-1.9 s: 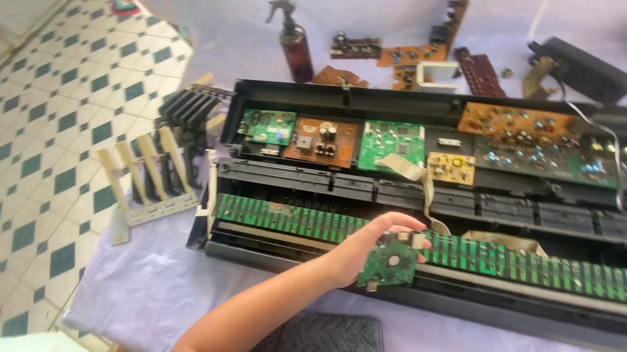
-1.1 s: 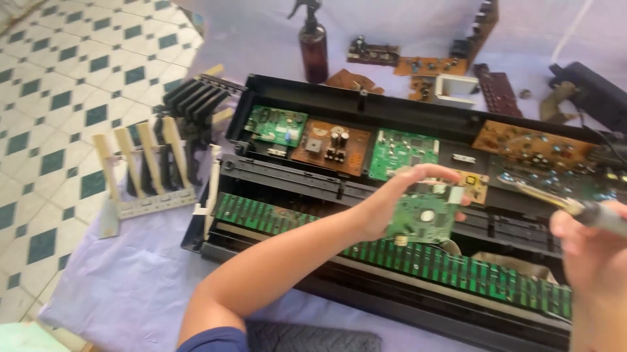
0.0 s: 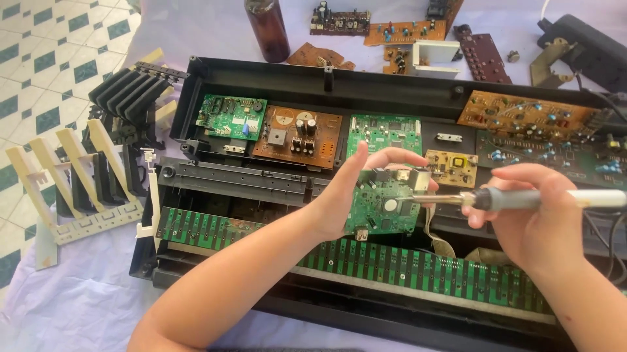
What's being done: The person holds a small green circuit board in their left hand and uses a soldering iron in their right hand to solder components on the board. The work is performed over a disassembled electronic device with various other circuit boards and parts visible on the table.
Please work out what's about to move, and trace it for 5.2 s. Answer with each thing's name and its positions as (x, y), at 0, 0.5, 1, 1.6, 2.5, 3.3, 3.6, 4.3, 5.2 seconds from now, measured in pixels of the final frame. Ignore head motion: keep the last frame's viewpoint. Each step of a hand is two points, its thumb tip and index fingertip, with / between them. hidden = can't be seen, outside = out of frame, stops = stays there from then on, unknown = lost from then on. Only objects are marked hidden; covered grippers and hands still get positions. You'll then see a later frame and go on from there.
small green circuit board with ports: (386, 203) (386, 194) (385, 196) (383, 191) (384, 193) (384, 188) (387, 195) (388, 190) (379, 181)
white and grey soldering iron: (519, 199) (503, 181) (503, 186) (491, 196) (483, 195) (489, 203) (482, 219) (467, 244) (466, 232)
left hand: (367, 141)/(425, 167) (370, 133)/(418, 160) (353, 134)/(414, 159) (347, 132)/(407, 152) (350, 132)/(413, 151) (344, 129)/(408, 141) (348, 137)/(412, 139) (348, 142)/(403, 137) (339, 135)/(400, 134)
right hand: (541, 177)/(504, 172) (526, 167)/(480, 168) (484, 182)/(481, 176) (467, 190)/(463, 190) (462, 198)/(455, 187) (466, 200)/(461, 193) (459, 222)/(459, 208) (440, 245)/(438, 233) (447, 234)/(443, 228)

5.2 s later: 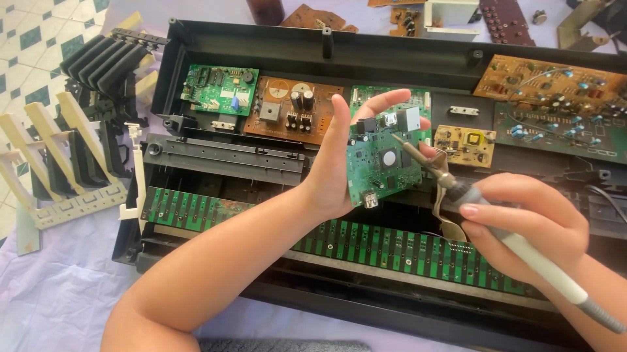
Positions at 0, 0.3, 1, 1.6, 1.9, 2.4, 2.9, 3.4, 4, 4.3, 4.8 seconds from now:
small green circuit board with ports: (385, 157) (385, 158) (389, 157) (392, 152) (393, 153) (395, 159) (398, 158) (405, 158) (394, 158) (391, 158) (384, 155)
white and grey soldering iron: (486, 218) (493, 234) (485, 251) (486, 238) (488, 231) (480, 247) (483, 258) (501, 234) (487, 240) (483, 236) (485, 231)
left hand: (338, 102)/(411, 102) (332, 130)/(413, 101) (368, 164)/(413, 101) (356, 144)/(417, 101) (349, 139)/(419, 105) (354, 143)/(420, 114) (357, 147)/(421, 119) (372, 151)/(428, 121) (345, 127)/(418, 115) (343, 118)/(414, 114) (333, 111)/(406, 110)
right hand: (463, 220)/(459, 213) (466, 239)/(467, 219) (465, 259)/(462, 237) (465, 253)/(460, 225) (481, 248)/(471, 217) (468, 262)/(450, 237) (469, 277)/(451, 250) (504, 248)/(471, 228) (480, 254)/(455, 229) (468, 247)/(450, 228) (471, 241)/(451, 224)

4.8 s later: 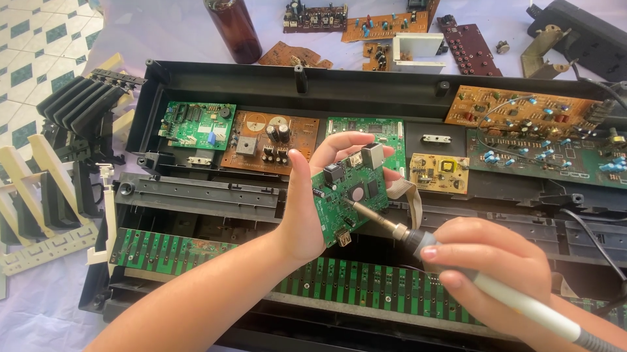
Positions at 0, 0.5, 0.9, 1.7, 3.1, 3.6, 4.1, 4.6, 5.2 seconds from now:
small green circuit board with ports: (350, 194) (347, 194) (343, 192) (347, 194) (345, 198) (351, 211) (354, 209) (345, 195) (345, 197)
white and grey soldering iron: (459, 267) (466, 265) (463, 261) (447, 262) (486, 256) (474, 264) (486, 252) (478, 245) (487, 244)
left hand: (294, 153)/(371, 146) (289, 149)/(366, 143) (285, 143)/(361, 140) (297, 138)/(366, 142) (295, 139)/(363, 147) (324, 160)/(377, 160) (323, 161)/(379, 160) (297, 143)/(361, 142) (294, 142)/(360, 143)
right hand: (446, 279)/(426, 260) (450, 265)/(434, 255) (451, 265)/(434, 252) (428, 260)/(419, 245) (476, 248)/(456, 242) (459, 253)/(442, 249) (481, 248)/(454, 238) (469, 231)/(448, 231) (493, 236)/(461, 223)

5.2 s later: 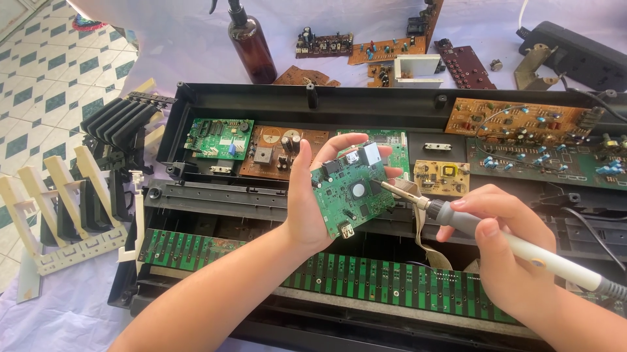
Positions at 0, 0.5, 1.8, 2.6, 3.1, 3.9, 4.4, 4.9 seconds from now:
white and grey soldering iron: (482, 230) (483, 232) (485, 236) (488, 241) (490, 228) (479, 239) (472, 238) (467, 246)
left hand: (308, 142)/(365, 143) (311, 144)/(368, 146) (306, 139)/(361, 140) (302, 139)/(359, 140) (307, 142)/(360, 142) (313, 146)/(365, 146) (313, 146)/(365, 146) (323, 160)/(365, 155)
right hand: (486, 221)/(459, 214) (485, 221)/(455, 221) (484, 220)/(456, 231) (482, 226)/(459, 239) (483, 214)/(459, 228) (474, 224)/(449, 239) (470, 227)/(442, 236) (463, 236)/(437, 244)

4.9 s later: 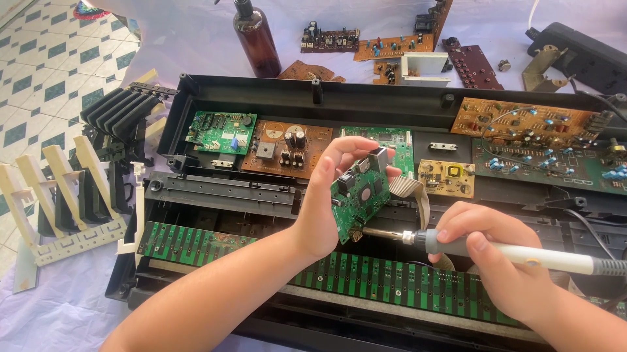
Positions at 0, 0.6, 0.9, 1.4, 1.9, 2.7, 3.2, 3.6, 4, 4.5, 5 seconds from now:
small green circuit board with ports: (361, 194) (354, 191) (354, 189) (352, 183) (353, 183) (355, 201) (382, 212) (402, 234) (403, 228) (400, 219) (400, 219)
white and grey soldering iron: (474, 247) (470, 264) (470, 266) (482, 244) (474, 243) (487, 273) (458, 244) (460, 251) (460, 250) (458, 239) (458, 239)
left hand: (330, 156)/(373, 152) (322, 155)/(355, 140) (319, 146)/(355, 137) (319, 141)/(351, 133) (317, 140)/(350, 133) (301, 163)/(354, 144) (354, 173)/(401, 170) (369, 204)/(421, 182) (371, 203)/(427, 178) (366, 174)/(426, 169) (366, 178)/(426, 170)
right hand: (471, 238)/(443, 245) (470, 257)/(441, 257) (469, 260)/(440, 260) (481, 232)/(453, 239) (474, 232)/(447, 236) (468, 289)/(448, 271) (409, 252)/(405, 228) (408, 262)/(407, 236) (409, 253)/(407, 248) (411, 248)/(404, 250) (414, 247)/(404, 251)

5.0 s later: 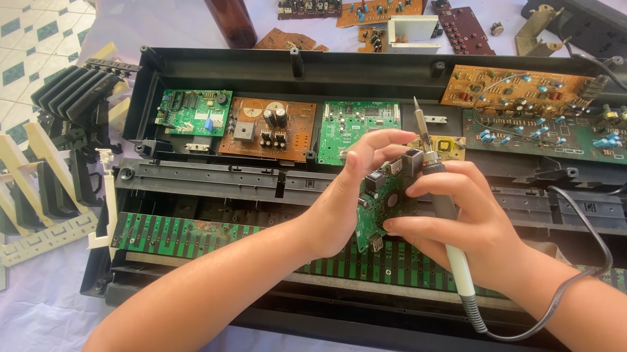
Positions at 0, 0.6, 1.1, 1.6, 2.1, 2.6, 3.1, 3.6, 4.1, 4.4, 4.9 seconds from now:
small green circuit board with ports: (387, 199) (332, 156) (341, 165) stops
white and grey soldering iron: (448, 217) (498, 180) (467, 210) (462, 212) (458, 211) (460, 211) (461, 210) (463, 208) (465, 206) (464, 207) (462, 210)
left hand: (348, 157)/(414, 145) (277, 102)/(344, 92) (295, 104)/(356, 104) (298, 104)/(356, 104) (297, 106)/(356, 105) (298, 106)/(355, 106) (303, 108)/(359, 110) stops
right hand: (402, 227)/(391, 232) (487, 188)/(480, 153) (438, 213)/(431, 198) (428, 215)/(426, 205) (428, 217)/(425, 204) (427, 215)/(424, 204) (429, 210)/(426, 201) (432, 211)/(428, 202) stops

